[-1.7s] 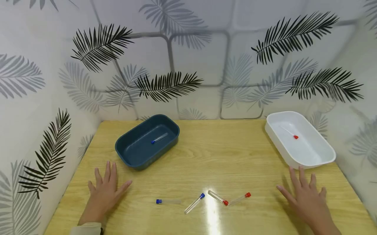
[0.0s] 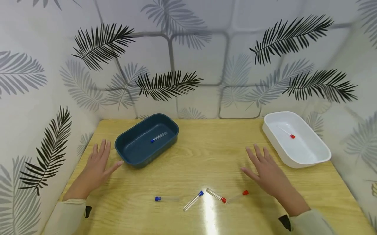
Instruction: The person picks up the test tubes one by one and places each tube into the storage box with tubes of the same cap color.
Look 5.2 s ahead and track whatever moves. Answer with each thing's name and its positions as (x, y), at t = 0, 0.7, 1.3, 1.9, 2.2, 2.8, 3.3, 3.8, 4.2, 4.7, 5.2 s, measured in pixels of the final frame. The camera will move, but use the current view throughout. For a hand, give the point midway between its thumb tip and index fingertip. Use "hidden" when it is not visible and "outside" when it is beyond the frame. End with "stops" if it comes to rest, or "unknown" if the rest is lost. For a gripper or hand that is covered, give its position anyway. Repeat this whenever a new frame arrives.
dark blue storage box: (147, 140) (147, 140) (147, 140) (147, 140) (147, 140) (150, 140) (151, 141) (153, 142) (155, 143) (158, 144) (162, 145)
left hand: (122, 149) (132, 137) (145, 132) (149, 130) (149, 129) unknown
right hand: (240, 156) (202, 159) (176, 160) (159, 159) (156, 160) (157, 160) (160, 158) (162, 159) (160, 163) (165, 162) (172, 161)

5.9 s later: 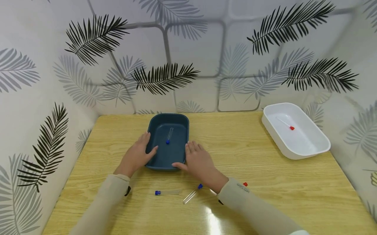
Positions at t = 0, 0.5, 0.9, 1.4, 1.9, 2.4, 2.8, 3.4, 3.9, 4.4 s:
dark blue storage box: (167, 142) (171, 143) (173, 145) stops
white storage box: (296, 131) (296, 131) (296, 131) (296, 131) (296, 131) (296, 131) (296, 131) (296, 131) (293, 129) (288, 127)
right hand: (183, 152) (187, 152) (190, 154) (192, 156) (192, 155) (204, 146) (239, 135) (298, 128) (308, 131) (305, 131)

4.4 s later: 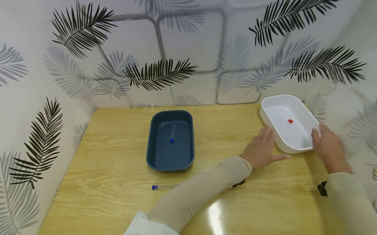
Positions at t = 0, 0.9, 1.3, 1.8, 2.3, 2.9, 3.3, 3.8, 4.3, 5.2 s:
white storage box: (292, 124) (283, 131) (279, 134) (271, 135) (263, 138) (255, 141) (251, 142) (245, 144) (239, 144) (231, 143)
left hand: (275, 140) (271, 142) (267, 145) unknown
right hand: (308, 126) (297, 132) (293, 136) (285, 139) (277, 142) (269, 145) (266, 147) (260, 149) (254, 151) (246, 150)

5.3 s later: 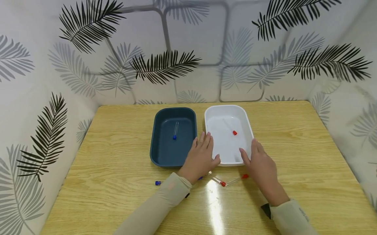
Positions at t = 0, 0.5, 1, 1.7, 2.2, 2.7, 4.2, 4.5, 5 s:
test tube with red cap: (237, 180) (237, 180) (237, 180) (237, 180) (236, 180) (236, 180) (246, 171) (251, 163) (250, 150)
right hand: (244, 143) (246, 142) (257, 148) (233, 174) (231, 176) (230, 178) (241, 167) (246, 156) (247, 143)

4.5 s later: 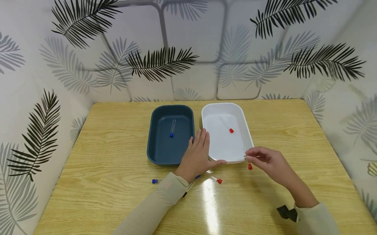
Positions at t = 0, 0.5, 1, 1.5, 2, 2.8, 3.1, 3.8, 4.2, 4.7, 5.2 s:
test tube with red cap: (248, 161) (247, 148) (241, 135) (229, 136) (224, 138) (223, 141) (222, 142) (220, 143) (220, 144) (219, 144) (212, 145)
right hand: (243, 154) (244, 141) (237, 132) (226, 133) (221, 134) (219, 137) (218, 137) stops

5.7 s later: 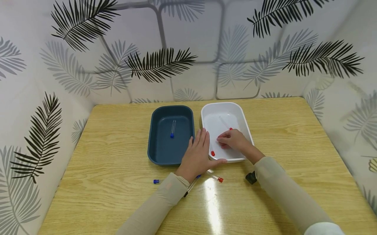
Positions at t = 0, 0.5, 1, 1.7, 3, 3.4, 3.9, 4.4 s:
test tube with red cap: (214, 176) (214, 176) (214, 176) (214, 176) (214, 176) (215, 177) (217, 180) (219, 183)
right hand: (216, 138) (217, 137) (222, 129) (244, 147) (218, 173) (213, 173) (213, 175) (219, 178)

